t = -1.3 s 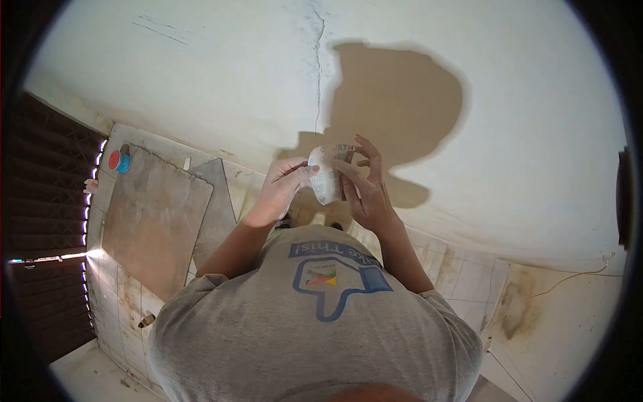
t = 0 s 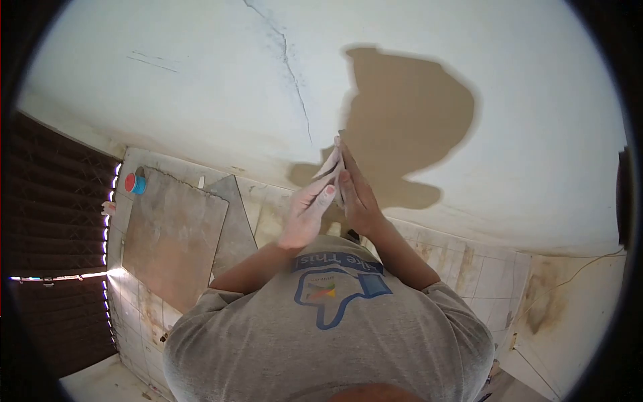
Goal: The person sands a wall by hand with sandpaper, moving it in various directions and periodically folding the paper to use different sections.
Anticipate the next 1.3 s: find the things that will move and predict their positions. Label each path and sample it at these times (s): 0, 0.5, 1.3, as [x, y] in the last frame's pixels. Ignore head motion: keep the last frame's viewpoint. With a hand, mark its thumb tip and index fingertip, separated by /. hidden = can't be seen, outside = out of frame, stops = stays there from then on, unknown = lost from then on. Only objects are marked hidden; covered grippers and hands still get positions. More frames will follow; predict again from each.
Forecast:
folded brown sandpaper with pale backing: [335, 171] [370, 164] [376, 165]
left hand: [333, 192]/[335, 169] [375, 245]/[378, 178] [306, 182]/[309, 164]
right hand: [343, 170]/[342, 141] [396, 151]/[361, 133] [399, 126]/[365, 150]

